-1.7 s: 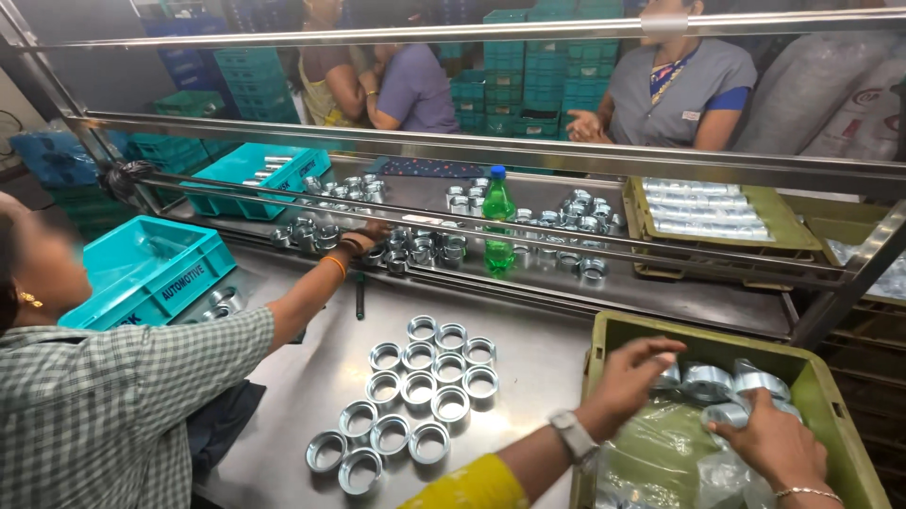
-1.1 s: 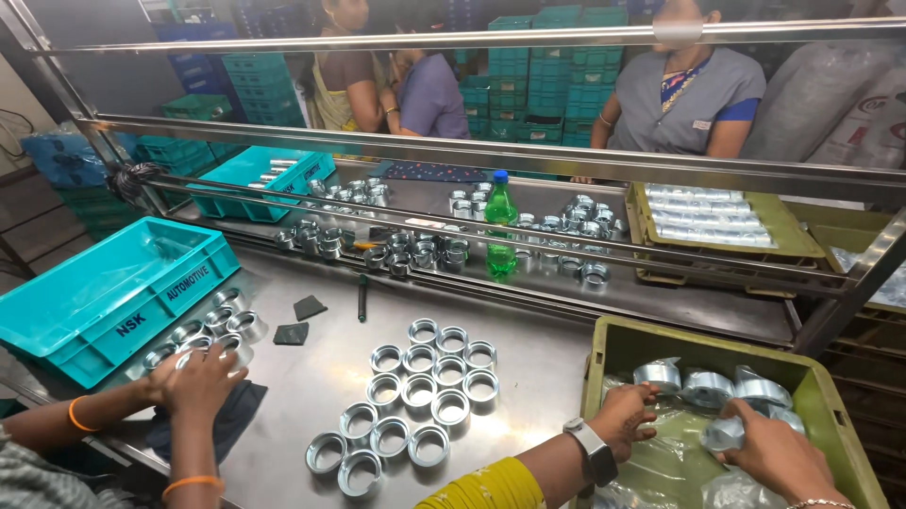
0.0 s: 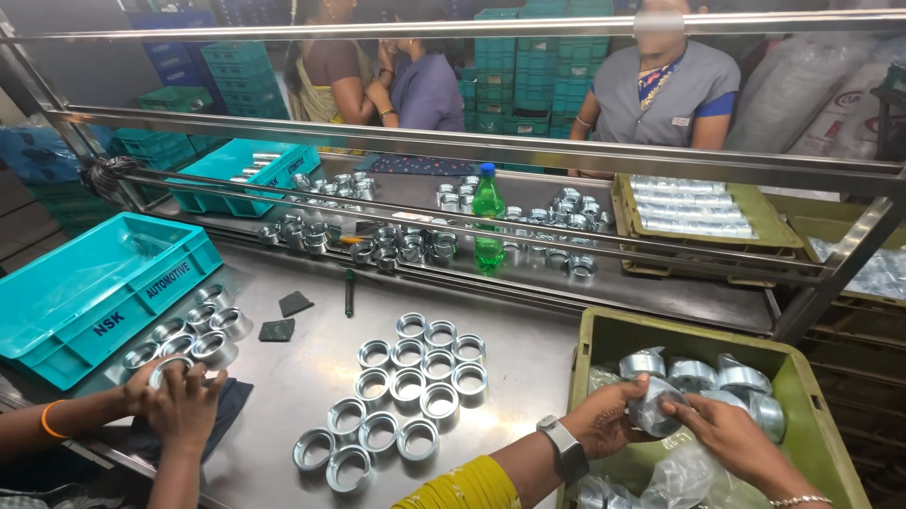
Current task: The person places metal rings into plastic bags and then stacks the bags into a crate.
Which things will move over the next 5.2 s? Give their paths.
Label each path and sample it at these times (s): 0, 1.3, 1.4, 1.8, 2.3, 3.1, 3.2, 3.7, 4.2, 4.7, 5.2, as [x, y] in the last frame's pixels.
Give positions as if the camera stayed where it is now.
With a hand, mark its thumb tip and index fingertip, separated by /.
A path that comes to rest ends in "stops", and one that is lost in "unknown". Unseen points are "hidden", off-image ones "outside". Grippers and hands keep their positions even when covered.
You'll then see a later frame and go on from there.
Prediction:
shiny metal ring: [655, 407] [542, 330] [532, 357] [527, 412] [504, 397] stops
shiny metal ring: [641, 366] [641, 366] [641, 366] [641, 366] [649, 375] [641, 413] [637, 412] [595, 405] [516, 419] [451, 429] [467, 424]
shiny metal ring: [723, 403] [723, 403] [723, 403] [723, 403] [723, 403] [723, 403] [723, 403] [723, 403] [723, 403] [705, 414] [666, 426]
bunch of clear plastic bags: [687, 474] [753, 397] [756, 416] [717, 480] [670, 462] [669, 425] [669, 421] [668, 399] [709, 454] [708, 464] [712, 470]
left hand: [643, 375]/[660, 391] [566, 344]/[550, 315] [558, 371]/[536, 334] [541, 434]/[535, 397] [644, 388]/[640, 363] [657, 376]/[658, 384] [664, 382]/[659, 380] [602, 412]/[620, 385] [520, 474]/[522, 438] [513, 433]/[523, 417] [654, 387]/[680, 409]
right hand: [668, 407]/[673, 411] [795, 373]/[799, 397] [782, 382]/[781, 393] [697, 415]/[722, 392] [646, 399]/[657, 358] [652, 405]/[651, 387] [655, 403]/[651, 385] [688, 389]/[692, 395] [720, 409]/[751, 400] [704, 424]/[721, 400] [679, 416]/[692, 408]

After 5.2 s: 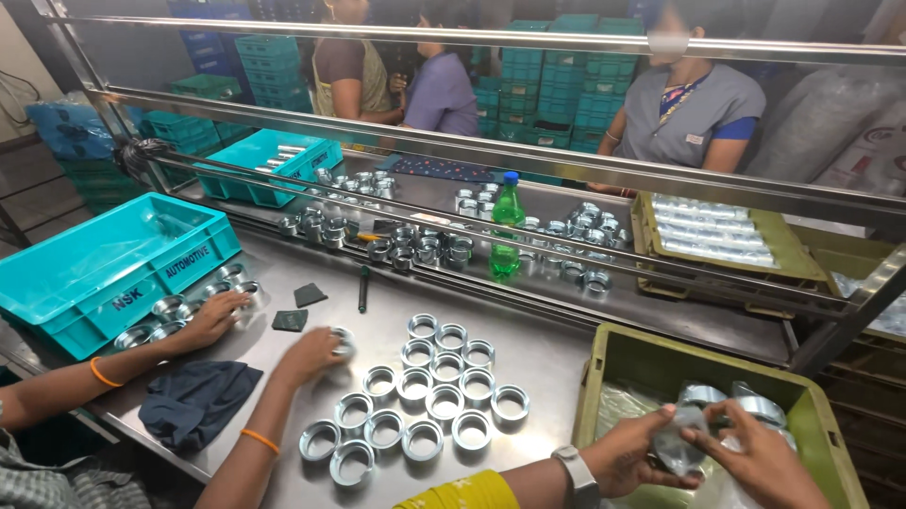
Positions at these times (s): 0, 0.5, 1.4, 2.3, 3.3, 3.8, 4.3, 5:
shiny metal ring: [679, 441] [668, 447] [574, 378] [518, 424] [498, 416] stops
shiny metal ring: [702, 400] [702, 400] [702, 400] [702, 400] [711, 413] [681, 401] [691, 417] [659, 407]
bunch of clear plastic bags: [722, 491] outside [776, 462] [720, 503] [701, 483] [712, 501] [694, 485] [743, 438]
left hand: [668, 401]/[693, 426] [657, 408]/[681, 428] [597, 382]/[597, 364] [549, 468]/[550, 428] [656, 398]/[648, 414] [635, 367]/[665, 376] [689, 383]/[687, 381] [646, 418]/[675, 396]
right hand: [691, 434]/[705, 426] [681, 442]/[681, 436] [804, 429]/[802, 434] [695, 439]/[723, 392] [693, 428]/[716, 415] [679, 428]/[696, 408] [685, 409]/[688, 407] [766, 394]/[762, 396]

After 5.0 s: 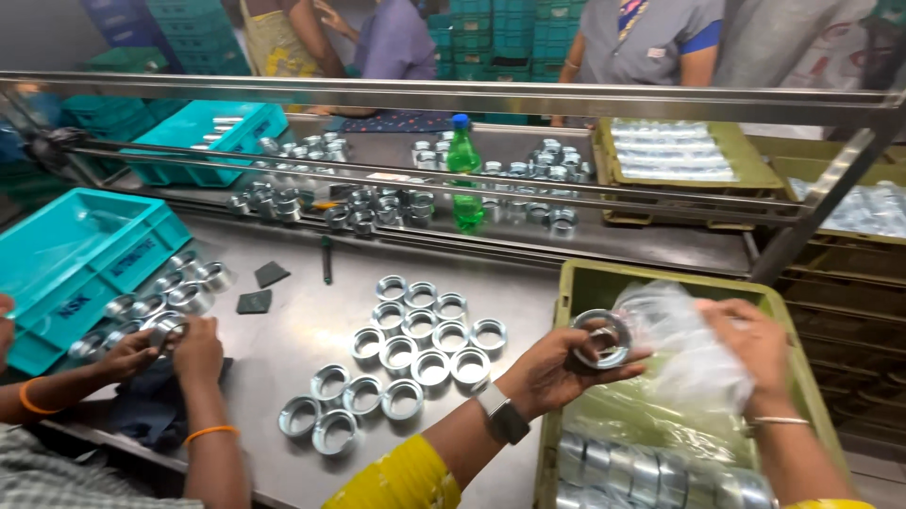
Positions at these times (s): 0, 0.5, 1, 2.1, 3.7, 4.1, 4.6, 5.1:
shiny metal ring: [600, 339] hidden hidden [425, 403] stops
shiny metal ring: hidden hidden [716, 343] [622, 359] [349, 319] [343, 337] [331, 330] [331, 330]
shiny metal ring: [700, 325] [700, 325] [700, 325] [700, 325] [700, 325] [689, 329] [658, 313] [605, 335]
bunch of clear plastic bags: [687, 353] [736, 387] [696, 392] [687, 426] [707, 395] [675, 395] [654, 375] [630, 369]
left hand: [593, 350]/[620, 325] [473, 450]/[470, 406] unknown
right hand: [705, 310]/[703, 312] [759, 329]/[760, 328] [705, 364]/[729, 370] [639, 341]/[655, 326] [680, 347]/[711, 334] [685, 344]/[720, 339] [665, 329]/[683, 317] [608, 349]/[622, 335]

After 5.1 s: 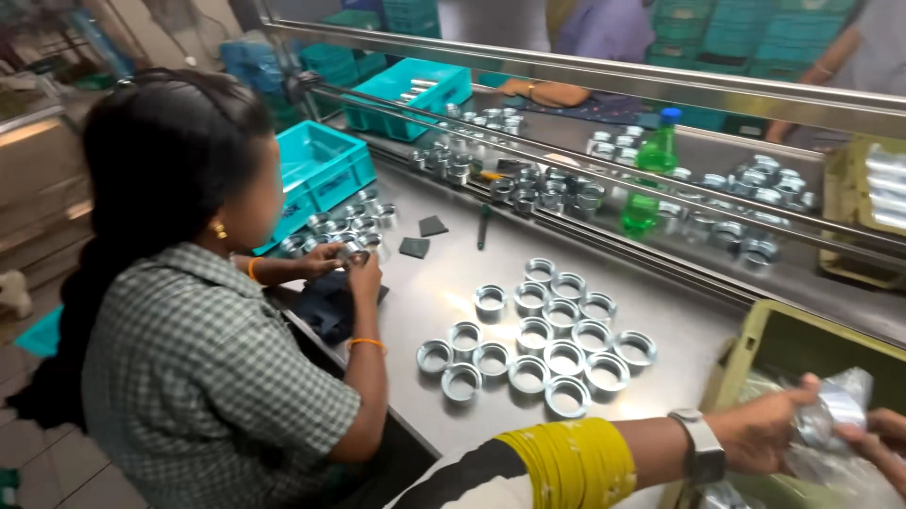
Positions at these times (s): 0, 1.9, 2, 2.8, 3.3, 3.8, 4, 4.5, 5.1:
shiny metal ring: [831, 414] [511, 322] [506, 318] [494, 324] stops
shiny metal ring: hidden hidden hidden hidden hidden [859, 423] [859, 421] [850, 401] [825, 402]
bunch of clear plastic bags: [835, 467] hidden hidden outside outside outside outside outside outside
left hand: [820, 382]/[852, 415] [529, 334]/[518, 308] [522, 330]/[513, 306] [796, 415]/[816, 401] [826, 405]/[842, 394] [821, 438]/[837, 389] [851, 434]/[830, 399] [809, 362]/[834, 394] [771, 357]/[801, 363]

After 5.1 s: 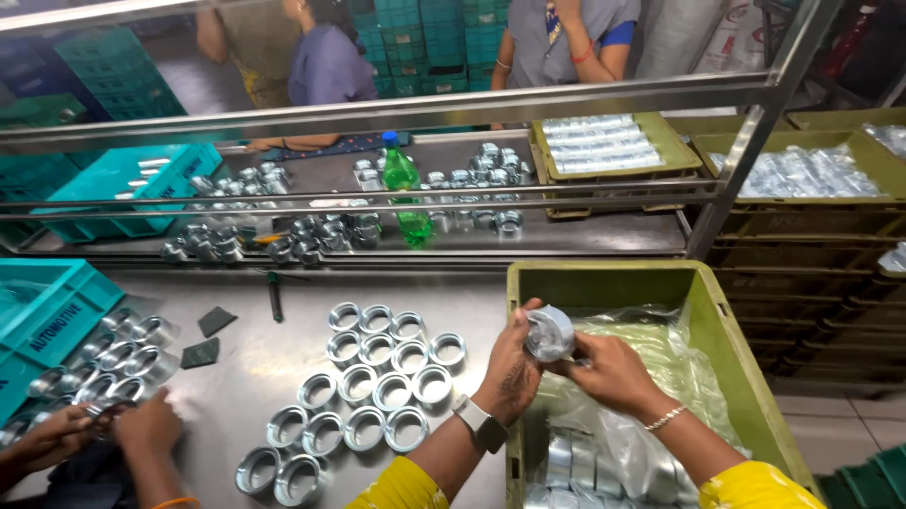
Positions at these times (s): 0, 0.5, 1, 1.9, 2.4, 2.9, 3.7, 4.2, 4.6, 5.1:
shiny metal ring: [548, 334] [547, 345] [537, 357] [280, 354] [290, 367] stops
bunch of clear plastic bags: [633, 445] [584, 399] [609, 347] [594, 345] [586, 374] [601, 373] [640, 370] [648, 423] [644, 416] [661, 423]
left hand: [516, 312]/[538, 305] [565, 336]/[555, 329] [547, 343]/[556, 327] [319, 353]/[296, 333] [554, 383]/[571, 346] [554, 331]/[551, 323] [558, 345]/[546, 323] [540, 339]/[560, 325] [543, 335]/[557, 309] [540, 337]/[558, 308]
right hand: [550, 369]/[556, 353] [573, 370]/[566, 360] [615, 323]/[611, 320] [617, 322]/[625, 321] [602, 346]/[607, 346] [615, 340]/[623, 346] [666, 321]/[674, 320] [647, 450]/[650, 432] [663, 469]/[642, 421] [688, 486]/[666, 463]

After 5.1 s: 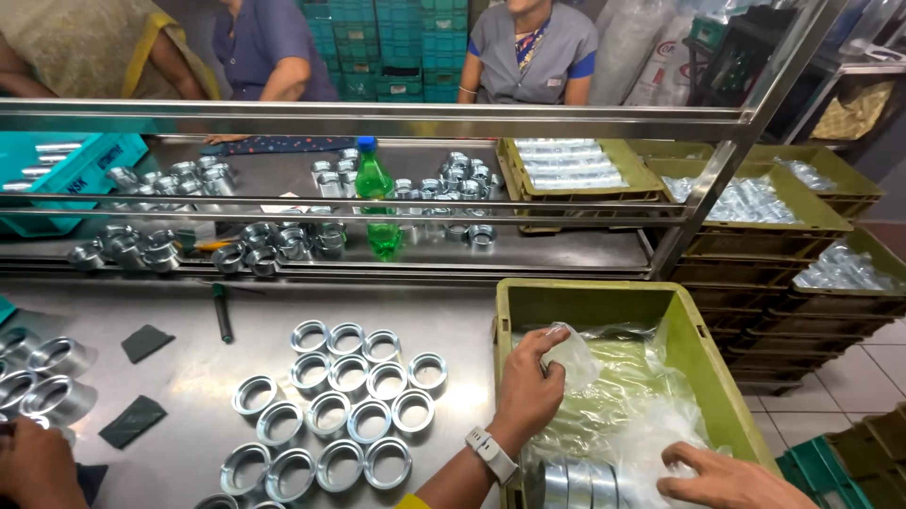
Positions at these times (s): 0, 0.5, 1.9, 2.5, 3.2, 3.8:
bunch of clear plastic bags: [658, 445] [662, 430] [665, 341] [569, 351] [584, 369] [610, 376]
left hand: [552, 363]/[568, 333] [548, 360]/[565, 329] [550, 365]/[560, 327] [573, 404]/[579, 366] [587, 410]/[587, 376] [576, 411]/[598, 397]
right hand: outside/[665, 487] outside/[666, 478] [653, 356]/[667, 323] [578, 404]/[578, 372] [591, 420]/[584, 382] [603, 426]/[603, 424]

